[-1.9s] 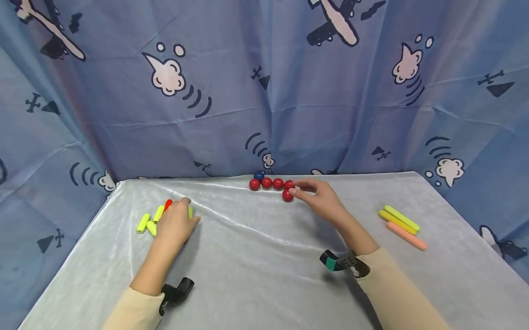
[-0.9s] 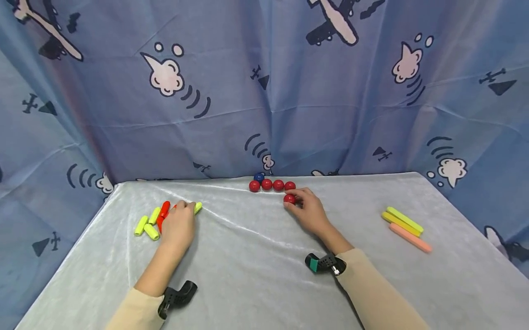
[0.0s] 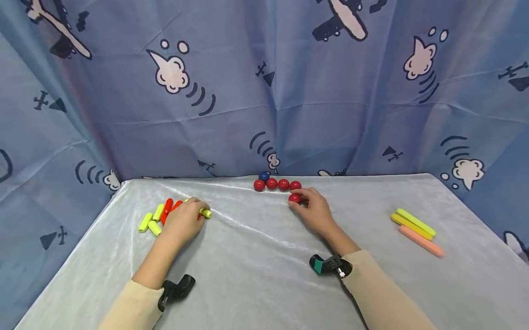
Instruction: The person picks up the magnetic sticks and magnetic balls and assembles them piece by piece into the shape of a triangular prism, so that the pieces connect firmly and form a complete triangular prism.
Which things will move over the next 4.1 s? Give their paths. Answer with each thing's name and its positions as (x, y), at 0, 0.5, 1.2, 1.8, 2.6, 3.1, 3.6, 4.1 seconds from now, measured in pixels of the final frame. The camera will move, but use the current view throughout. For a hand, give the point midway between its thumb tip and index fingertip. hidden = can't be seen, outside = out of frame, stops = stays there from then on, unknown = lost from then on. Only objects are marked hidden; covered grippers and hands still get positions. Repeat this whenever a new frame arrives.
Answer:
red magnetic ball: (294, 199) (295, 195) (298, 194) (298, 209) (299, 208) (299, 215) (301, 220) (302, 219)
red magnetic ball: (260, 185) (260, 185) (260, 185) (260, 185) (261, 183) (275, 188) (281, 191) (282, 190)
short yellow magnetic stick: (206, 213) (243, 193) (286, 211) (287, 204) (284, 200) (287, 200) (290, 205) (291, 205)
short red magnetic stick: hidden hidden (194, 224) (194, 224) (194, 224) (194, 224) (200, 219) (206, 213)
left hand: (214, 212) (256, 197) (300, 210) (291, 197) (276, 182) (287, 188) (248, 192) (221, 210)
right hand: (299, 197) (300, 194) (307, 190) (295, 205) (295, 202) (296, 198) stops

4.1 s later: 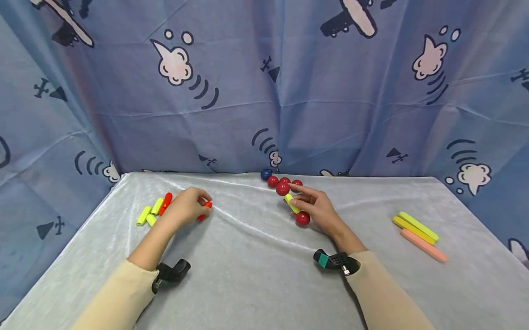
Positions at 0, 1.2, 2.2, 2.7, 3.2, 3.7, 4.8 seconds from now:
red magnetic ball: (303, 218) (296, 223) (280, 205) (275, 208) stops
red magnetic ball: (283, 188) (296, 187) (303, 201) (306, 207) (304, 210) (305, 212) (309, 215)
red magnetic ball: (273, 182) (273, 182) (273, 182) (274, 181) (276, 179) (286, 183) (294, 186)
short yellow magnetic stick: (183, 202) (183, 202) (183, 202) (183, 202) (183, 202) (183, 202) (202, 182)
short red magnetic stick: (205, 209) (285, 192) (308, 191) (296, 193) (294, 194) (294, 196) (301, 201)
left hand: (220, 206) (297, 193) (297, 208) (281, 178) (288, 178) (297, 183) (215, 185)
right hand: (297, 193) (302, 189) (306, 185) (304, 190) (303, 193) (302, 190) (306, 187)

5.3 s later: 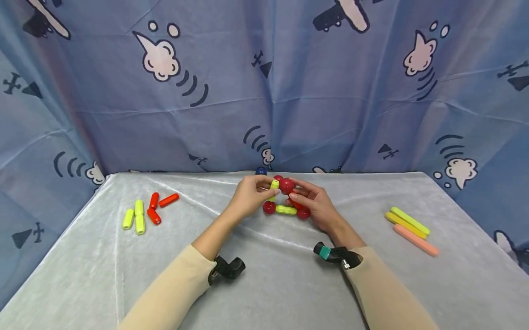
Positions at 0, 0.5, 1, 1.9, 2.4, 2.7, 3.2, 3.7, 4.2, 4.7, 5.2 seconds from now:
red magnetic ball: (269, 207) (269, 207) (256, 215) (249, 221) stops
red magnetic ball: (303, 213) (303, 212) (289, 212) (285, 215) stops
red magnetic ball: (287, 185) (287, 184) (269, 183) (263, 195) stops
short yellow magnetic stick: (286, 210) (286, 210) (274, 213) (266, 218) stops
short yellow magnetic stick: (274, 188) (278, 196) (264, 196) (257, 206) stops
short red magnetic stick: (294, 199) (295, 199) (279, 196) (273, 206) stops
short red magnetic stick: (169, 200) (169, 200) (169, 200) (201, 197) (215, 195) (249, 185) (263, 184) stops
short red magnetic stick: (154, 216) (154, 216) (154, 216) (154, 216) (154, 216) (154, 216) (154, 216) (154, 216) (159, 212) (215, 202) (249, 205)
left hand: (286, 187) (290, 197) (276, 197) (192, 189) (226, 182) (260, 174) (274, 175) (226, 195) (175, 215) (230, 196) (263, 206)
right hand: (298, 186) (298, 185) (288, 195) (278, 210) stops

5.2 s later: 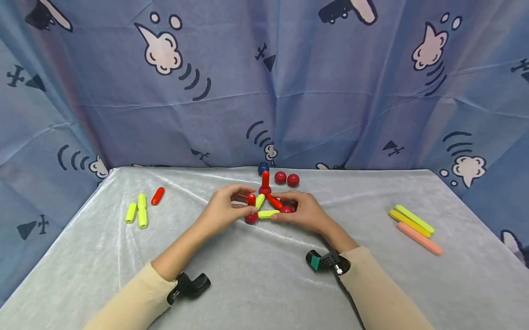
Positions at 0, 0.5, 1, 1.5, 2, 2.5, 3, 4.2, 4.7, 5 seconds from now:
red magnetic ball: (251, 217) (236, 199) (242, 199) (248, 197) (248, 196) (248, 196) (248, 196) (254, 190) stops
red magnetic ball: (287, 211) (258, 221) (251, 228) (249, 225) (249, 225) (249, 225) (249, 225) (245, 217) stops
red magnetic ball: (264, 191) (268, 196) (274, 205) (278, 208) (278, 207) (278, 207) (278, 207) (279, 206) (279, 209) (278, 213)
short yellow magnetic stick: (268, 214) (246, 210) (246, 212) (249, 209) (249, 209) (249, 209) (249, 209) (252, 202) stops
short red magnetic stick: (275, 202) (263, 208) (262, 215) (263, 216) (262, 217) (262, 217) (262, 217) (260, 213) stops
short red magnetic stick: (265, 180) (270, 184) (276, 193) (279, 197) (279, 196) (279, 196) (279, 196) (281, 194) (280, 198) (280, 199)
short red magnetic stick: (251, 201) (236, 188) (241, 188) (249, 185) (250, 185) (250, 185) (250, 185) (256, 179) stops
short red magnetic stick: (158, 196) (158, 196) (158, 196) (158, 196) (158, 196) (160, 195) (161, 194) (246, 202) stops
left hand: (265, 202) (247, 197) (251, 197) (243, 188) (181, 182) (169, 186) (177, 191) (259, 202) (256, 206) (257, 208)
right hand: (279, 206) (277, 207) (279, 204) (277, 208) (279, 206) (279, 209) (278, 208) (277, 205) (277, 206) (299, 181)

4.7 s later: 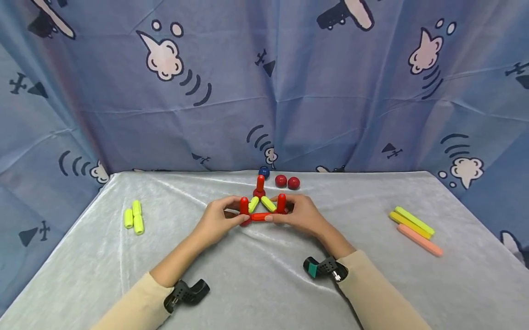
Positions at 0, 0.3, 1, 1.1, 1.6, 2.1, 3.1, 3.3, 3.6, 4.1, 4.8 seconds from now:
red magnetic ball: (281, 182) (281, 182) (281, 182) (281, 182) (281, 182) (281, 181) (280, 180) (278, 173) (264, 172) (246, 192) (245, 194)
red magnetic ball: (293, 183) (293, 183) (294, 179) (292, 172) (265, 163) (258, 169) stops
right hand: (278, 209) (299, 185) (300, 176) (297, 170) (271, 163) (264, 170) (285, 178) (282, 171) (268, 173) (253, 193) (280, 162)

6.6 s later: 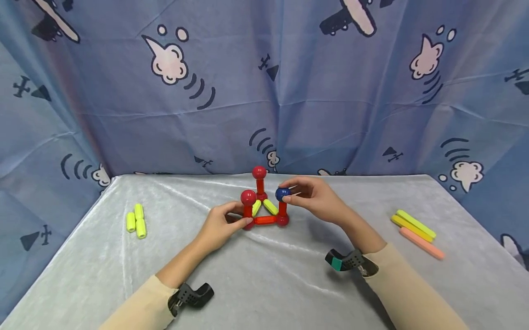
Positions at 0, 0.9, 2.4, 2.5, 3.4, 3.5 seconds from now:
long peach magnetic stick: (422, 243) (423, 245) (267, 206) (262, 208) (270, 212) (270, 212)
right hand: (290, 193) (403, 220) (274, 208) (268, 207) unknown

